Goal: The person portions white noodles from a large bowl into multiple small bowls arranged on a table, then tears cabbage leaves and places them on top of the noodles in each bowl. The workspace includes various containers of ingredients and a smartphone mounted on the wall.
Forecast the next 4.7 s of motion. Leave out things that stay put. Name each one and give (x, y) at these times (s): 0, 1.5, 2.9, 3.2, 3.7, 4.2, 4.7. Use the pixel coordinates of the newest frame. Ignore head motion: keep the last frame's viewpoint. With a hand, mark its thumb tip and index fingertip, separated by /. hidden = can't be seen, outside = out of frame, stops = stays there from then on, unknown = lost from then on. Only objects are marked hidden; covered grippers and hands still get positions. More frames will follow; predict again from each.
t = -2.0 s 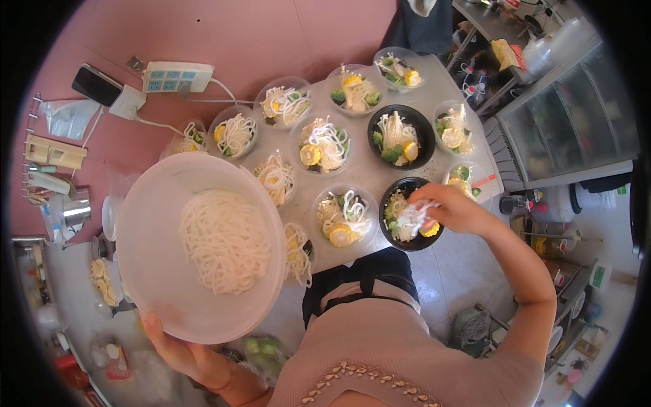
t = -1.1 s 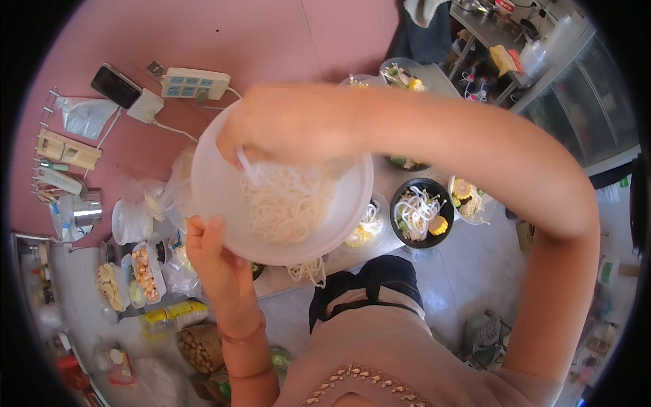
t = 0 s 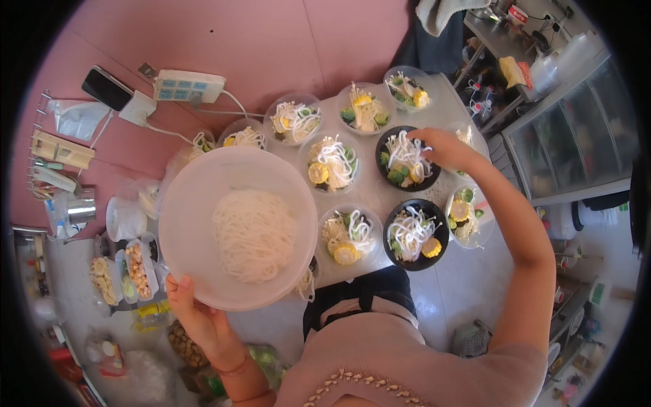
large translucent plastic bowl: (238, 229) (219, 252) (280, 142) (292, 135) (278, 114) (255, 131) (290, 119)
handful of white noodles: hidden hidden hidden (286, 157) outside (369, 100) (371, 94)
left hand: (184, 277)/(183, 273) (181, 297)/(182, 301) (238, 180)/(229, 194) (253, 170)/(242, 185) (241, 141)/(234, 153) (215, 165)/(209, 180) (252, 159)/(243, 168)
right hand: (422, 152)/(411, 138) (374, 192)/(373, 177) (302, 152)/(280, 149) (305, 157)/(298, 158) outside (376, 99)/(362, 97) (308, 140)/(275, 128)

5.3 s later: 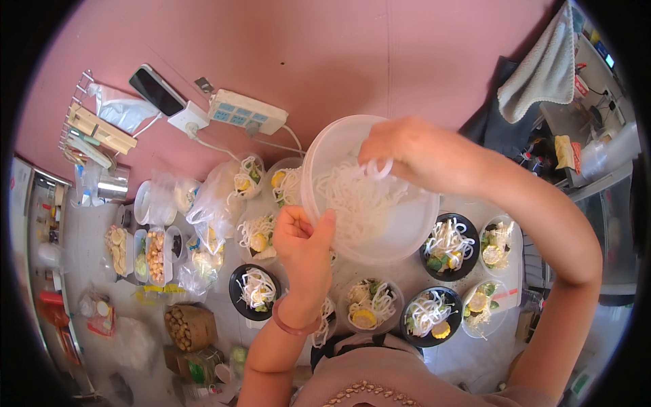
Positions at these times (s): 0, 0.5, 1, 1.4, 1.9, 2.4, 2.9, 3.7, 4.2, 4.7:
large translucent plastic bowl: (370, 190) (393, 177) (366, 174) (341, 193) (345, 194) (397, 222) (441, 233) (444, 214) (409, 221) (401, 229)
handful of white noodles: (374, 173) (501, 83) (521, 96) (469, 162) stops
handful of white noodles: hidden hidden hidden hidden hidden hidden (397, 248) (632, 218) (507, 241) (497, 241)
left hand: (329, 212)/(313, 222) (350, 187)/(338, 198) (313, 194)/(304, 205) (281, 218)/(272, 227) (282, 218)/(274, 226) (336, 241)/(327, 246) (388, 249)/(376, 254) (393, 213)/(382, 223) (352, 236)/(340, 241) (341, 245)/(330, 248)
right hand: (381, 170)/(373, 165) (484, 23)/(472, 33) (517, 59)/(508, 59) (480, 148)/(472, 144) (554, 120)/(546, 120) (515, 231)/(515, 216) (415, 256)/(409, 250) unknown

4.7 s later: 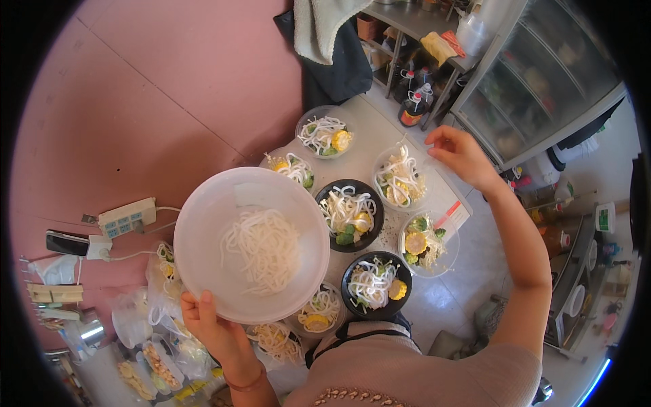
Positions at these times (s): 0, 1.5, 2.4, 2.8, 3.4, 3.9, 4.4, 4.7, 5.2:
large translucent plastic bowl: (251, 245) (300, 243) (262, 253) (286, 258) (205, 315) (179, 333) (166, 372) (167, 391) outside
handful of white noodles: hidden (291, 242) (430, 243) (427, 243) stops
few white noodle strands: hidden hidden hidden hidden (208, 306) (183, 333) (240, 351) (260, 355) (281, 359)
left hand: (204, 291)/(203, 297) (249, 279)/(245, 290) (214, 294)/(212, 300) (229, 307)/(226, 311) (160, 356)/(164, 354) (158, 366)/(164, 372) outside outside outside
right hand: (429, 153)/(429, 146) (309, 231)/(278, 236) (442, 244)/(431, 226) (318, 263)/(296, 252) (224, 297)/(221, 295) (169, 334)/(156, 313) (320, 332)/(302, 327) (308, 359)/(300, 360) (279, 357)/(271, 357)

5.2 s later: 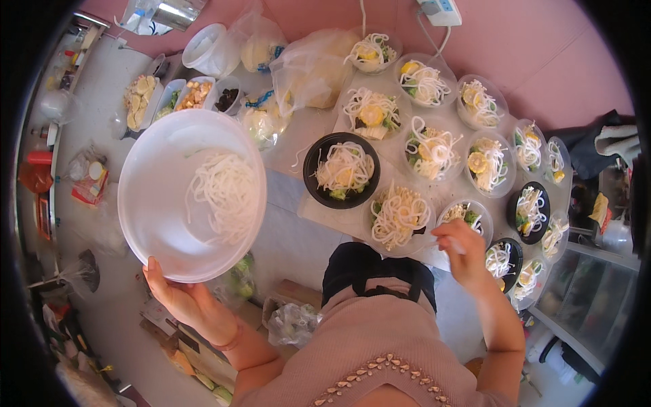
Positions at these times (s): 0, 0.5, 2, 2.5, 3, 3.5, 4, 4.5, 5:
large translucent plastic bowl: (192, 195) (241, 182) (317, 153) (349, 166) (351, 175) (434, 197) (433, 213) (421, 246) (339, 203)
few white noodle strands: (442, 244) (508, 215) (572, 299) (599, 327) (548, 271) (540, 253) hidden hidden hidden
left hand: (149, 260)/(148, 253) (179, 246)/(177, 236) (238, 222)/(212, 179) (300, 254)/(256, 208) (278, 253)/(246, 203) (365, 244)/(340, 230) (379, 260)/(348, 254) (365, 279)/(335, 276) (297, 263)/(270, 236)
right hand: (439, 241)/(436, 233) (479, 201)/(445, 171) (584, 309)/(576, 302) unknown

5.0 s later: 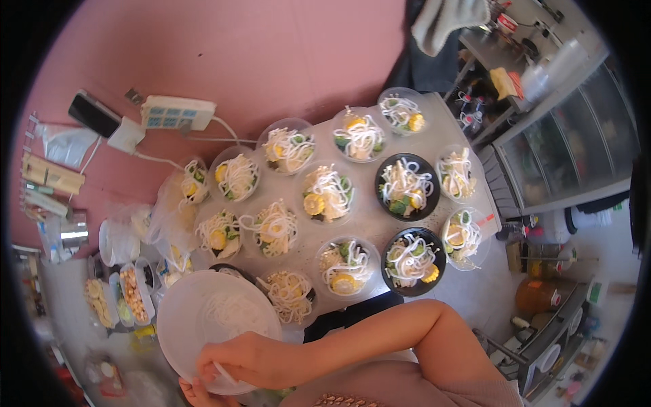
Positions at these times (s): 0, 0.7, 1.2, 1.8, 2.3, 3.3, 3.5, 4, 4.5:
large translucent plastic bowl: (219, 331) (175, 349) (185, 372) (190, 358) (183, 334) (125, 330) (127, 331) (97, 300) (98, 257)
left hand: (214, 380)/(196, 372) (172, 405)/(172, 394) (190, 404)/outside (200, 388)/(200, 389) (195, 361)/(194, 364) (134, 355)/(134, 351) (138, 355)/(138, 354) (104, 322)/(103, 318) (104, 272)/(104, 272)
right hand: (223, 373)/(209, 372) (516, 120)/(496, 103) (226, 362)/(217, 361) (183, 404)/(176, 404) (189, 370)/(185, 367) (229, 285)/(229, 278) (208, 289)/(203, 276) (106, 315)/(99, 311) (129, 314)/(126, 309)

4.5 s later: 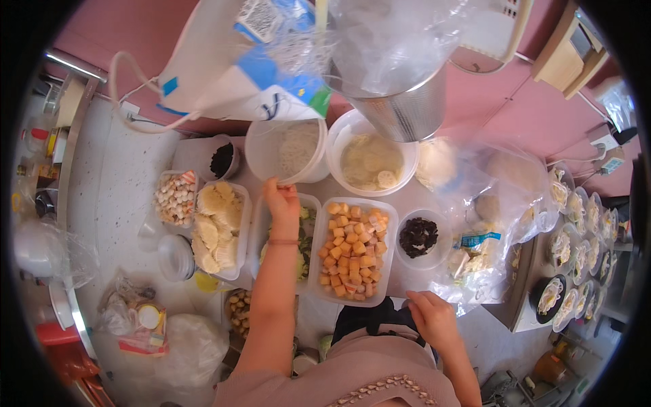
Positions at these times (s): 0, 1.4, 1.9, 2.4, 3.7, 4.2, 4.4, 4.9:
pale green cabbage head: hidden (324, 271) (452, 292) (444, 294) (449, 294) (492, 244) (497, 242) (502, 247)
torn cabbage leaf: hidden hidden hidden hidden hidden hidden (487, 245) (500, 285)
left hand: (274, 177)/(273, 177) (315, 289)/(315, 256) (442, 306)/(449, 259) (431, 312)/(417, 276) (426, 288)/(426, 279) (476, 239)/(475, 232) (487, 240)/(487, 231) (499, 287)/(502, 284)
right hand: (414, 306)/(412, 295) (351, 302)/(360, 254) (452, 312)/(462, 283) (451, 309)/(458, 281) (460, 302)/(469, 281) (505, 249)/(507, 242) (505, 252)/(514, 248) (515, 280)/(509, 274)

